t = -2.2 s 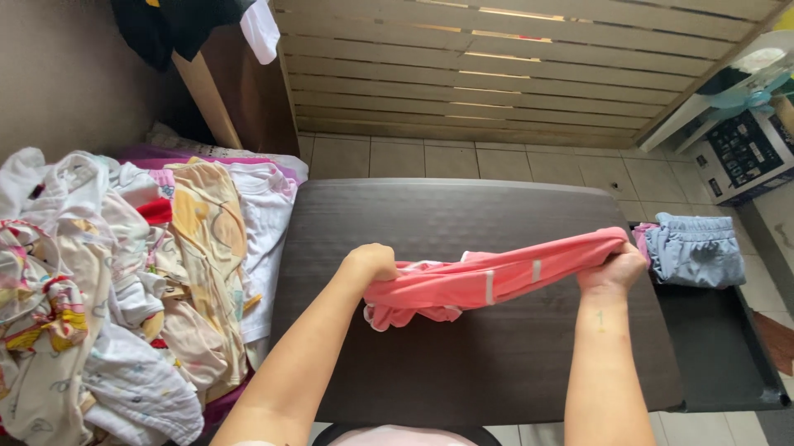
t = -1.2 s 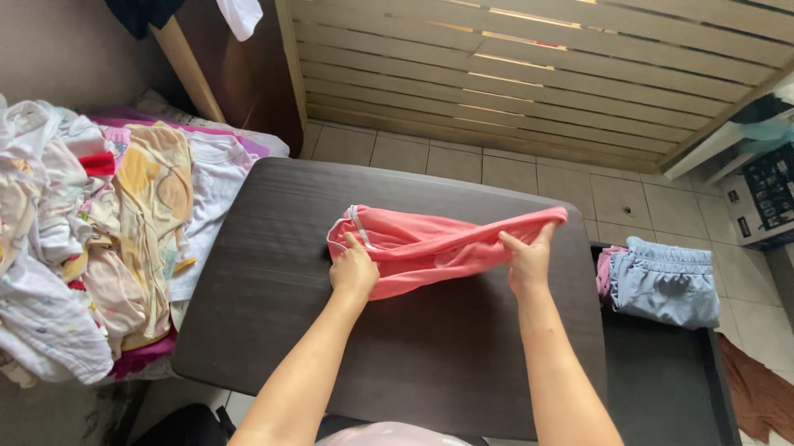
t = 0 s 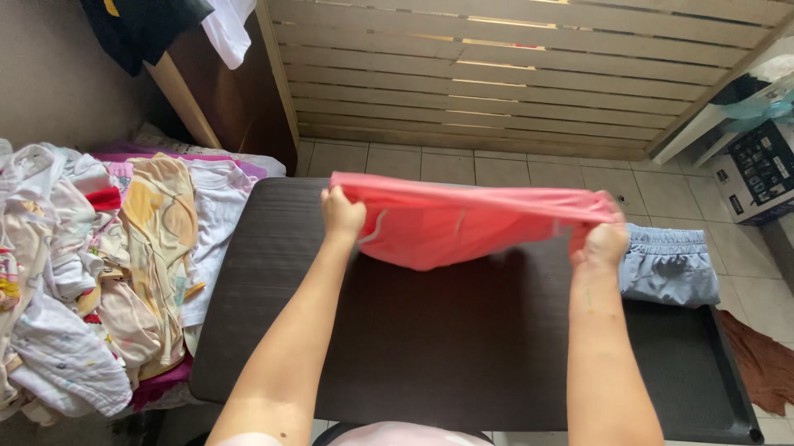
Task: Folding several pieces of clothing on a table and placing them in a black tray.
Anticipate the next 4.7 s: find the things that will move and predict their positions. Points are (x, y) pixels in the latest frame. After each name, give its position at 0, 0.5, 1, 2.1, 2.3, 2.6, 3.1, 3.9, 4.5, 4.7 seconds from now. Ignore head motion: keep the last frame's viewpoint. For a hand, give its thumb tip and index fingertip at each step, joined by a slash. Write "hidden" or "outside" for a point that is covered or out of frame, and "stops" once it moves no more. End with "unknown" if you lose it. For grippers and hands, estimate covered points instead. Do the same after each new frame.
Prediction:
pink shorts with white trim: (459, 221) (441, 244) (405, 247) (387, 278) (378, 280) (378, 279) (397, 236) (433, 209) (418, 267) (418, 266)
left hand: (358, 201)/(348, 189) (326, 244)/(329, 245) (477, 306)/(472, 300) (372, 299)/(378, 304) (325, 306)/(327, 307) (343, 304)/(335, 311) (345, 232)/(347, 227) (371, 210)/(363, 202) (378, 271)/(383, 253) (379, 275)/(376, 249)
right hand: (603, 200)/(604, 193) (555, 299)/(545, 294) (467, 276)/(463, 278) (408, 209)/(415, 202) (368, 215)/(373, 202) (359, 232)/(359, 202) (440, 196)/(438, 186) (506, 228)/(504, 218) (439, 255)/(448, 248) (444, 257)/(456, 239)

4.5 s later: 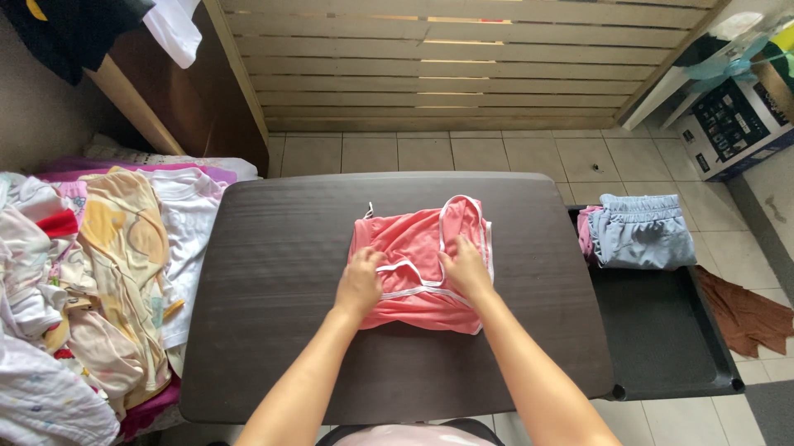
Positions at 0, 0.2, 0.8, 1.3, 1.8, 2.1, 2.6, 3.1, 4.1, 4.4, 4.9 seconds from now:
pink shorts with white trim: (418, 266) (418, 265) (421, 261) (421, 265) (425, 266) (423, 268) (431, 274) (453, 281) (490, 273) (574, 232) (648, 209)
left hand: (377, 274)/(381, 256) (379, 278)/(374, 252) (371, 265)/(352, 264) (373, 258)/(366, 242) (373, 252)/(352, 223) (370, 253)/(351, 251) (403, 248)/(389, 239) (422, 269)/(413, 250) (487, 242)/(493, 244) (577, 202)/(579, 207) (623, 196)/(615, 194)
right hand: (438, 253)/(447, 245) (442, 253)/(453, 234) (456, 295)/(464, 290) (471, 235)/(478, 230) (484, 223)/(492, 201) (485, 228)/(478, 216) (466, 251)/(463, 252) (474, 284)/(507, 276) (516, 298)/(501, 270) (613, 249)/(573, 239) (685, 200)/(682, 192)

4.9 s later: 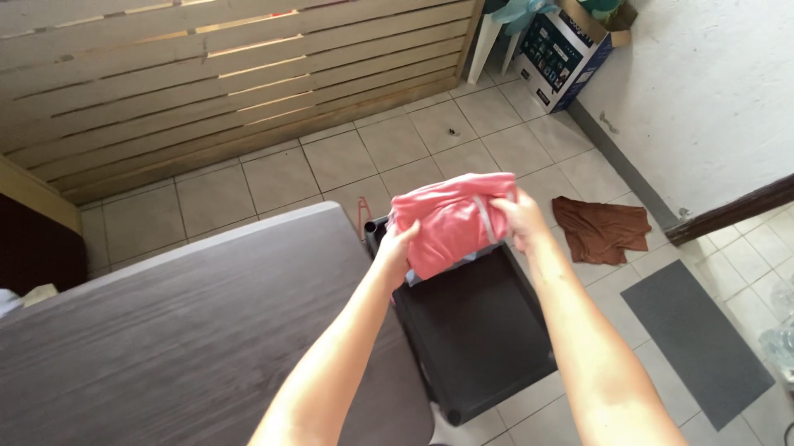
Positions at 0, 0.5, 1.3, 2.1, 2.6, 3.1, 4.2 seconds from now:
pink shorts with white trim: (452, 223) (452, 221) (445, 213) (479, 236) stops
left hand: (418, 218)/(420, 209) (415, 239)/(390, 211) (451, 242)/(448, 211) (364, 228)/(367, 220) (83, 337)/(98, 330) outside outside
right hand: (492, 196)/(491, 183) (502, 200)/(509, 189) (461, 211)/(465, 192) (414, 208)/(409, 199) (162, 298)/(150, 291) outside outside

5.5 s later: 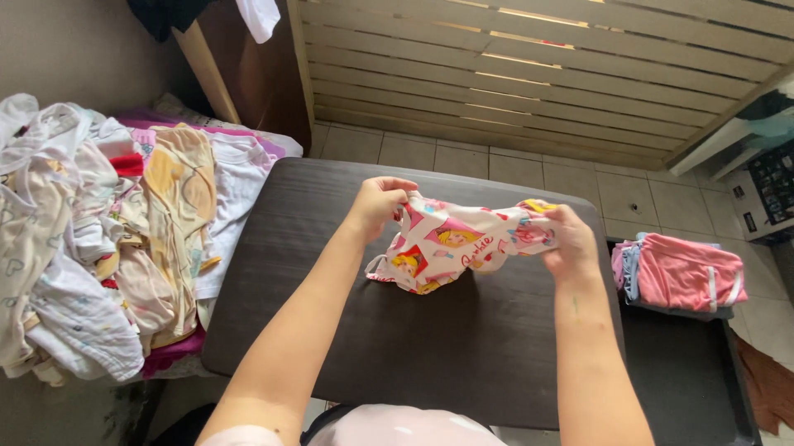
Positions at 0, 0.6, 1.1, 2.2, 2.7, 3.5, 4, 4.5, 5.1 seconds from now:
white Barbie print strappy top: (453, 242) (467, 243) (454, 259) (472, 277) (490, 183) (438, 281) (441, 275) (437, 276) (436, 252)
left hand: (406, 193)/(415, 185) (392, 255)/(402, 256) (427, 293)/(418, 285) (418, 241)/(427, 229) (410, 187)/(413, 185) (404, 231)/(400, 216) (403, 234)/(403, 228) (418, 240)/(415, 234) (394, 202)/(387, 186)
right hand: (555, 207)/(542, 198) (534, 292)/(535, 269) (487, 296)/(508, 274) (529, 247)/(524, 238) (550, 222)/(549, 215) (446, 231)/(457, 217) (494, 245)/(488, 249) (451, 212)/(459, 201) (473, 181)/(482, 173)

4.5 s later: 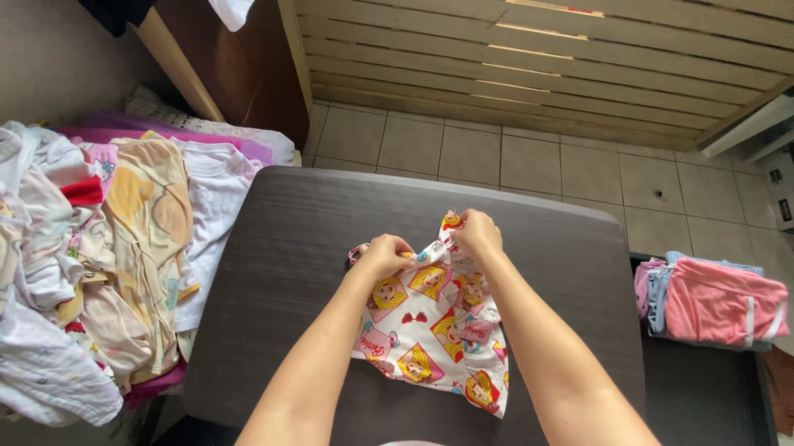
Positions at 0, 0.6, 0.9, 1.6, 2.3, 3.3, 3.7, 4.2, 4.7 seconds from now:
white Barbie print strappy top: (434, 316) (433, 292) (433, 291) (436, 296) (435, 300) (441, 285) (432, 282) (437, 290) (429, 275)
left hand: (414, 266)/(411, 257) (387, 223)/(379, 202) (413, 290)/(404, 283) (407, 352)/(401, 302) (406, 238)/(393, 223) (418, 267)/(423, 253) (445, 297)/(445, 266) (395, 237)/(391, 216) (382, 236)/(366, 213)
right hand: (452, 234)/(462, 219) (479, 199)/(490, 189) (458, 268)/(477, 267) (479, 278)/(483, 278) (467, 226)/(485, 208) (485, 245)/(498, 239) (467, 289)/(478, 290) (498, 260)/(523, 251) (487, 237)/(501, 225)

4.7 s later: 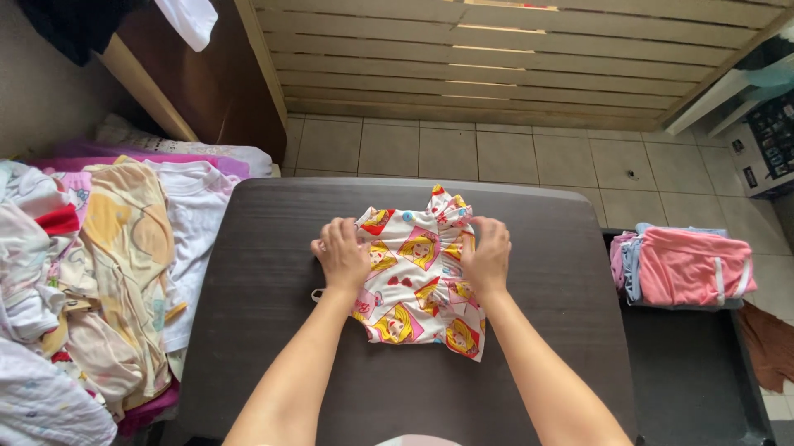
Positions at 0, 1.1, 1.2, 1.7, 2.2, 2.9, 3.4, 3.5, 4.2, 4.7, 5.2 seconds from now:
white Barbie print strappy top: (416, 278) (418, 303) (416, 303) (417, 300) (411, 304) (420, 301) (423, 315) (421, 315) (428, 321) (385, 322) (357, 323)
left hand: (366, 243)/(348, 222) (379, 326)/(374, 327) (378, 326)/(371, 319) (377, 319)/(369, 316) (380, 317)/(357, 293) (380, 267)/(384, 263) (425, 328)/(418, 294) (425, 336)/(424, 298) (407, 314)/(396, 290) (373, 322)/(335, 291) (317, 295)/(365, 299)
right hand: (468, 235)/(480, 222) (472, 325)/(467, 317) (467, 315)/(470, 316) (461, 296)/(479, 308) (464, 278)/(476, 264) (457, 258)/(456, 249) (455, 295)/(489, 283) (445, 298)/(478, 288) (478, 300)/(478, 279) (415, 315)/(440, 295) (365, 361)/(350, 341)

